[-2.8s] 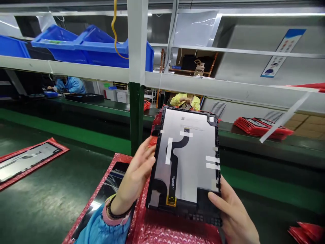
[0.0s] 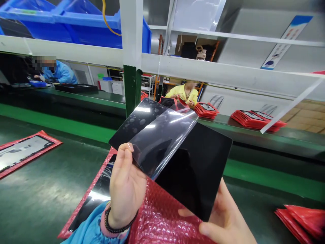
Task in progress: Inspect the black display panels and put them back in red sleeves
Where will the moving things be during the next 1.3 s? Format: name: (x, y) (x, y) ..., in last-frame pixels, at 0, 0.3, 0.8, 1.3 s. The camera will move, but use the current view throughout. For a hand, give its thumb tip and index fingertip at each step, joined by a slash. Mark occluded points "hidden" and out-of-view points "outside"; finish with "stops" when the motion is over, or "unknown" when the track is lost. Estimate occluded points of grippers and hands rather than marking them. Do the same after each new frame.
black display panel: (175, 156) (172, 157) (166, 174) (171, 182)
right hand: (203, 227)/(204, 163) (206, 216)/(200, 165) (218, 216)/(206, 205) (219, 210)/(207, 213)

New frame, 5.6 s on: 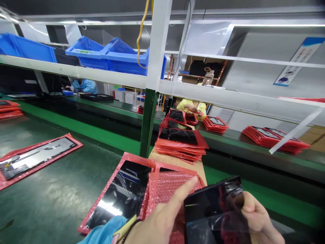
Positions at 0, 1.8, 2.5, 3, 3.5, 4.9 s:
black display panel: (216, 217) (201, 218) (193, 241) (178, 232) (112, 191) (135, 185)
red bubble-wrap sleeve: (170, 193) (170, 193) (170, 193) outside (112, 205) (126, 195)
left hand: outside/(186, 178) (180, 208)/(184, 156) (145, 190)/(145, 184) (163, 183)/(160, 181) (114, 175)/(119, 165) (160, 198)/(161, 186)
right hand: (243, 209)/(250, 213) (233, 191)/(232, 193) (197, 182)/(192, 171) (190, 175)/(187, 165) (201, 206)/(210, 218) (216, 235)/(202, 213)

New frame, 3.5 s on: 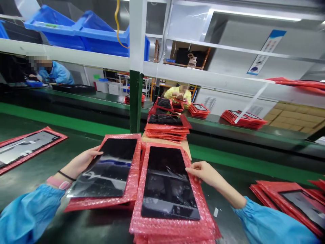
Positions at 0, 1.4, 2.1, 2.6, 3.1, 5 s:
black display panel: (108, 167) (130, 150) stops
red bubble-wrap sleeve: (109, 178) (126, 154) stops
black display panel: (169, 182) (166, 185) (181, 178) (219, 176) (201, 149) (192, 156)
left hand: (108, 156)/(111, 147) (151, 165)/(152, 158) (181, 147)/(180, 149) (190, 160)/(190, 152) (184, 149)/(185, 137) (173, 158)/(190, 151)
right hand: (185, 168)/(191, 175) (195, 183)/(186, 172) (203, 177)/(191, 162) (233, 181)/(226, 166) (222, 169)/(214, 155) (226, 165)/(198, 153)

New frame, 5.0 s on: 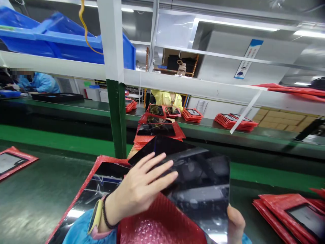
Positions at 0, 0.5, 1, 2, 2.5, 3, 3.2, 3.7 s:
black display panel: (185, 180) (194, 178) (185, 176) (155, 151) (156, 164) (152, 175) (149, 177) (154, 188)
left hand: (161, 189)/(180, 181) (155, 176)/(161, 178) (138, 154)/(138, 154) (118, 150)/(119, 150) (116, 150)/(118, 151) (114, 150)/(115, 152) (114, 148)/(115, 152) (126, 150)/(123, 156)
right hand: (227, 200)/(192, 176) (216, 224)/(202, 199) (209, 194)/(190, 181) (186, 194)/(190, 162) (181, 201)/(174, 201) (195, 189)/(192, 208) (200, 189)/(203, 208) (193, 198)/(192, 212)

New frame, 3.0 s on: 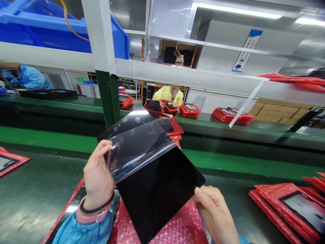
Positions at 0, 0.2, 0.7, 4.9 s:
black display panel: (148, 173) (146, 176) (151, 187) (170, 185)
left hand: (107, 148)/(108, 150) (107, 146)/(108, 150) (120, 147)/(118, 154) (140, 154)/(142, 137)
right hand: (194, 186)/(191, 204) (200, 185)/(202, 204) (192, 195)/(191, 208) (198, 164)/(197, 158)

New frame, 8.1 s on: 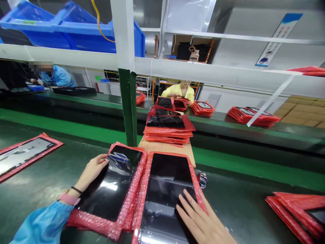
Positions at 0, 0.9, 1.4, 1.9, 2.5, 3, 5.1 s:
black display panel: (112, 181) (101, 179) stops
red bubble-wrap sleeve: (111, 191) (98, 186) stops
black display panel: (170, 197) (187, 193) (236, 154) (188, 187) (187, 176) (178, 164) (181, 157)
left hand: (111, 160)/(110, 157) (148, 189)/(155, 190) (157, 179)/(159, 173) (154, 144)/(173, 161) (147, 145)/(158, 153) (155, 156)/(156, 144) (138, 142)/(141, 139)
right hand: (188, 234)/(178, 209) (218, 232)/(207, 213) (282, 178)/(278, 196) (225, 161)/(227, 168) (228, 153)/(224, 162) (220, 146)/(213, 144) unknown

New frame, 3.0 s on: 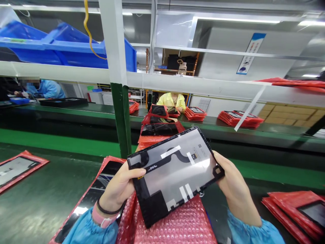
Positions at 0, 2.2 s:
black display panel: (174, 174) (177, 166)
left hand: (150, 169)/(150, 156) (133, 155)/(136, 152)

